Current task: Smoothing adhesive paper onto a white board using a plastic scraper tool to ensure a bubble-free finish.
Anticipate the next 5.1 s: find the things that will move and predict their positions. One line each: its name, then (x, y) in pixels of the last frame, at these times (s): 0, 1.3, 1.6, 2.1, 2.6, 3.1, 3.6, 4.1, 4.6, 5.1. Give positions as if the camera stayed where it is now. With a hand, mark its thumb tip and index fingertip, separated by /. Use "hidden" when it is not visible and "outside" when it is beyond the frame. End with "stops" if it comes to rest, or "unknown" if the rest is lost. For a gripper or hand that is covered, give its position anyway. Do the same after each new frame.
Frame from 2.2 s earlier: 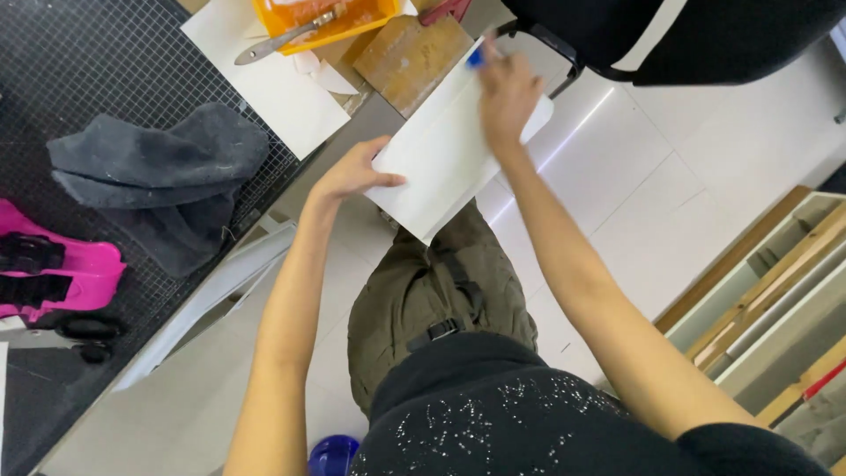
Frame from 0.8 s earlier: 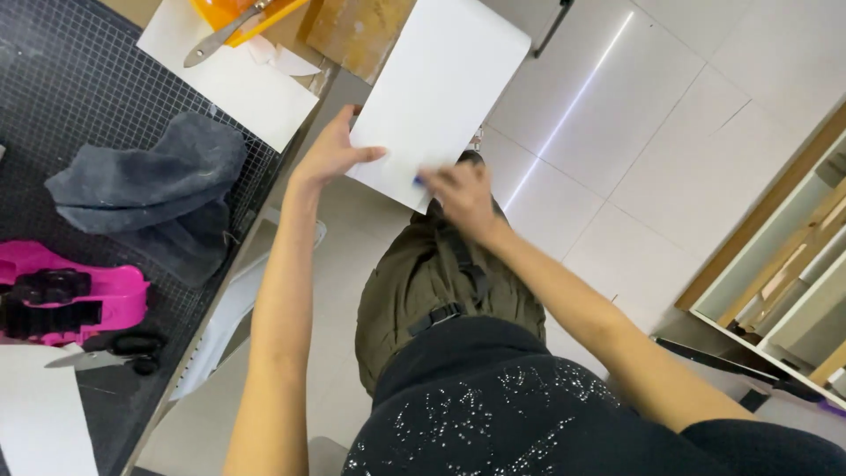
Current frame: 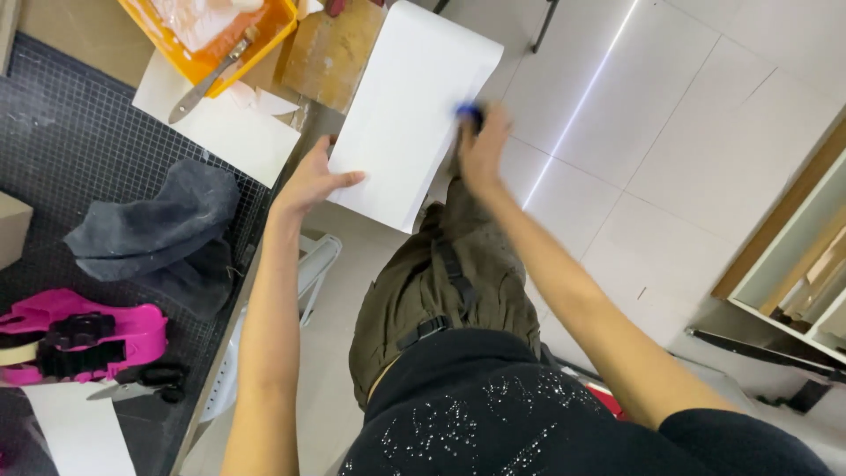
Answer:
blue plastic scraper: (469, 115) (486, 135) (507, 112) (561, 55) (338, 62) (349, 60) stops
cardboard box: (407, 132) (406, 157) (414, 148) (439, 115) (443, 76) (432, 102) stops
white paper sheet: (415, 112) (413, 112) (417, 115) (431, 99) (401, 217) (354, 240) stops
orange paint tray: (211, 29) (211, 29) (211, 29) (211, 29) (211, 29) (211, 29) outside outside outside outside
left hand: (364, 177)/(343, 143) (456, 167)/(416, 113) (438, 185)/(416, 142) (423, 178)/(372, 183) (390, 231)/(380, 198) (398, 207)/(407, 212) (245, 64)/(247, 59) (318, 40)/(297, 37) (290, 39)/(291, 38) (294, 36)/(287, 28)
right hand: (459, 115)/(479, 103) (485, 100)/(471, 115) (505, 46)/(488, 65) (535, 21)/(519, 27) (351, 75)/(304, 47) outside outside outside (212, 34)/(209, 9) (160, 8)/outside

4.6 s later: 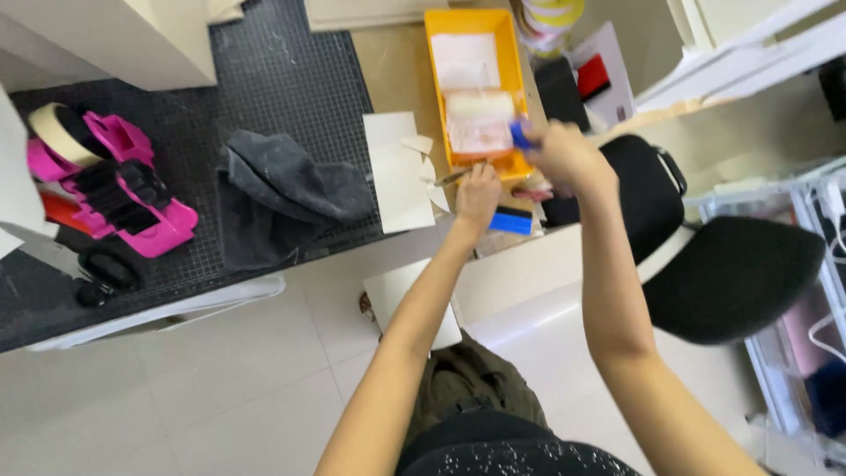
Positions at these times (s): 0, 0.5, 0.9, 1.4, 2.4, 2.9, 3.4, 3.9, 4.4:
paint roller with blue handle: (518, 131) (506, 113) (534, 117) (655, 217) (620, 283) (563, 312) (502, 338) (632, 286) (626, 271)
cardboard box: (518, 271) (518, 271) (518, 271) (529, 271) (448, 276) (459, 266) (456, 275) (452, 279) (450, 283)
orange paint tray: (477, 93) (474, 95) (513, 150) stops
left hand: (492, 179)/(492, 179) (491, 179)/(490, 172) (496, 208)/(505, 193) (536, 263)/(526, 243) (511, 297)/(517, 284) (515, 287)/(519, 272) (512, 288)/(517, 275) (509, 298)/(513, 283) (510, 302)/(512, 286)
right hand: (518, 162)/(516, 149) (509, 132)/(510, 119) (537, 134)/(539, 116) (675, 247)/(646, 233) (644, 277)/(609, 272) (585, 304)/(548, 301) (523, 332)/(489, 330) (652, 276)/(617, 275) (641, 263)/(612, 262)

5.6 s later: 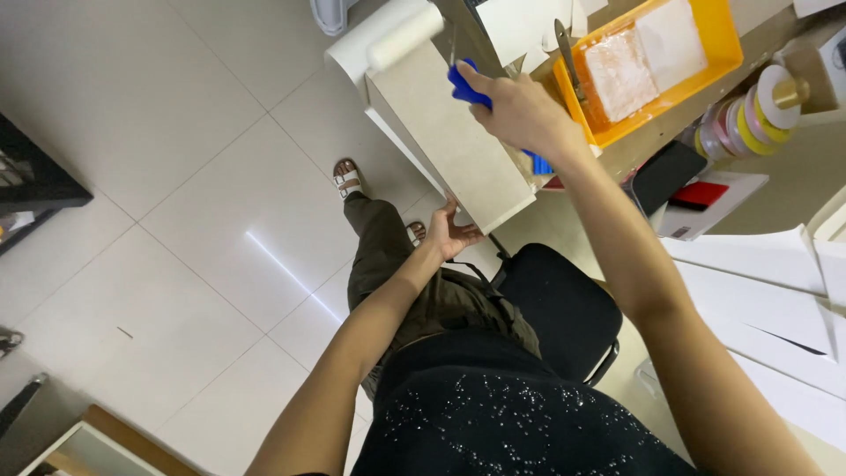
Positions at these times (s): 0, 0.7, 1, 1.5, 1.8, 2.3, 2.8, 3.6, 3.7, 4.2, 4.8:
paint roller with blue handle: (463, 77) (615, 133) stops
cardboard box: (447, 140) (443, 150) (457, 152) (495, 168) (521, 191) (507, 189) (522, 222) (525, 209) (527, 209) (524, 208) (528, 214)
white paper sheet: (370, 34) (370, 34) (370, 34) (370, 34) (469, 50) (614, 183) (694, 118) (543, 209) (542, 208) stops
left hand: (454, 194)/(464, 198) (407, 153)/(354, 122) (404, 132)/(392, 76) (437, 137)/(446, 91) (462, 144)/(478, 130) (454, 129)/(480, 119) (493, 111)/(511, 98) (496, 112)/(507, 94) (496, 113)/(507, 92) (488, 126)/(511, 100) (493, 142)/(517, 104)
right hand: (476, 103)/(464, 61) (597, 155)/(625, 130) (602, 178)/(632, 154) (406, 128)/(461, 117) (445, 126)/(471, 115) (602, 258)/(626, 282) (598, 179)/(688, 97) (553, 293)/(552, 291) (552, 292)/(552, 291) (557, 281)/(555, 284) (555, 283)/(556, 285)

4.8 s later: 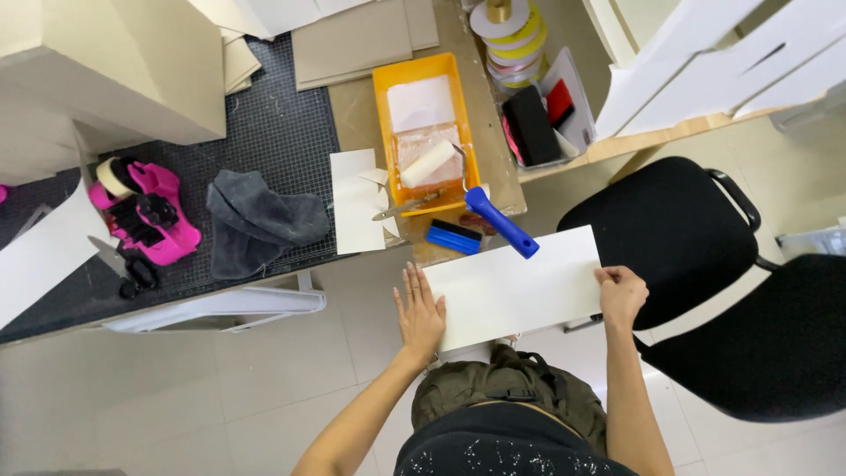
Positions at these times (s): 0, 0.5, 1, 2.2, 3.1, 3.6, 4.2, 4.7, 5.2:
blue plastic scraper: (453, 237) (453, 237) (453, 237) (453, 237) (461, 270) (465, 275) (464, 271) (447, 271) (448, 275)
cardboard box: (513, 291) (518, 289) (517, 286) (444, 315) (436, 311) (444, 318) (503, 290) (502, 297) (502, 298)
white paper sheet: (513, 288) (518, 285) (520, 284) (447, 316) (432, 314) (435, 323) (493, 295) stops
left hand: (442, 297)/(421, 269) (448, 294)/(421, 270) (481, 292)/(450, 271) (526, 292)/(522, 266) (512, 281)/(500, 266) (423, 338)/(422, 327) (426, 297)/(417, 290) (426, 289)/(416, 277) (422, 292)/(416, 284)
right hand: (597, 272)/(600, 271) (597, 272)/(602, 268) (597, 268)/(600, 262) (533, 282)/(528, 272) (448, 268)/(456, 276) (454, 275)/(461, 282) (454, 270)/(456, 276) (438, 270)/(441, 278) (440, 274)/(443, 286)

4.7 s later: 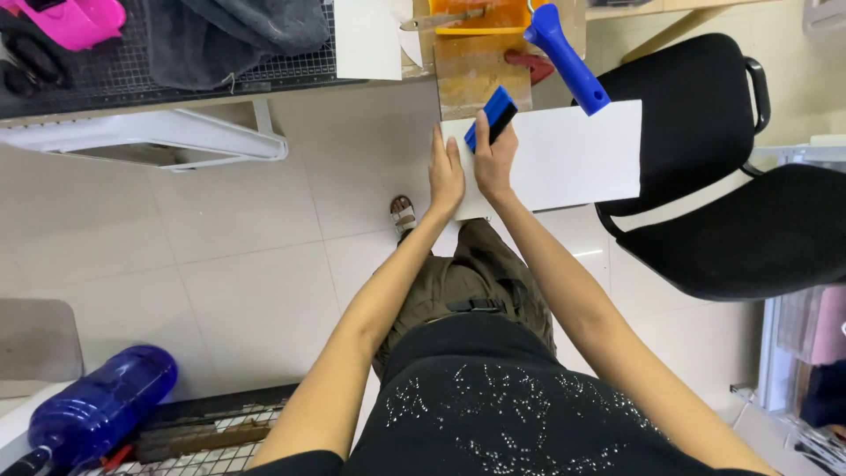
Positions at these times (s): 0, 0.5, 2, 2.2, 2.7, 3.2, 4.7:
blue plastic scraper: (490, 118) (492, 124) (466, 153) (450, 173) (458, 187) (458, 156) (513, 176)
left hand: (451, 140)/(436, 125) (443, 144)/(432, 133) (471, 208)/(436, 172) (471, 205)/(433, 171) (476, 209)/(439, 169) (478, 206)/(441, 170) (466, 212)/(436, 163)
right hand: (481, 114)/(480, 127) (483, 120)/(482, 136) (463, 155)/(465, 125) (460, 169)/(453, 164) (458, 181)/(459, 183) (456, 151)/(463, 150) (507, 183)/(516, 171)

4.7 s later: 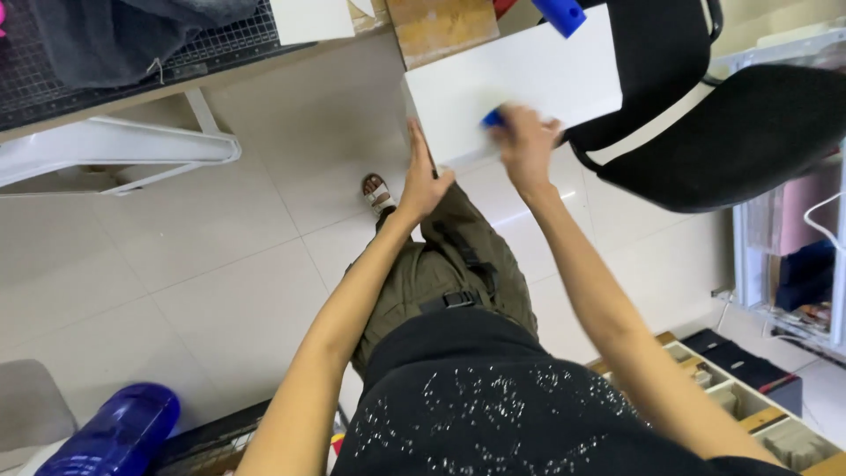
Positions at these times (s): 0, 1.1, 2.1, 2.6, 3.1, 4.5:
blue plastic scraper: (496, 119) (414, 120) (416, 103) (448, 66) (566, 98) (385, 50)
left hand: (454, 168)/(412, 120) (370, 92)/(402, 80) (375, 94)/(413, 81) (394, 81)/(432, 68) (413, 80)/(425, 72) (389, 109)/(390, 88)
right hand: (491, 128)/(498, 112) (421, 119)/(408, 113) (428, 95)/(420, 80) (515, 78)/(526, 76) (538, 110)/(560, 98) (383, 63)/(379, 35)

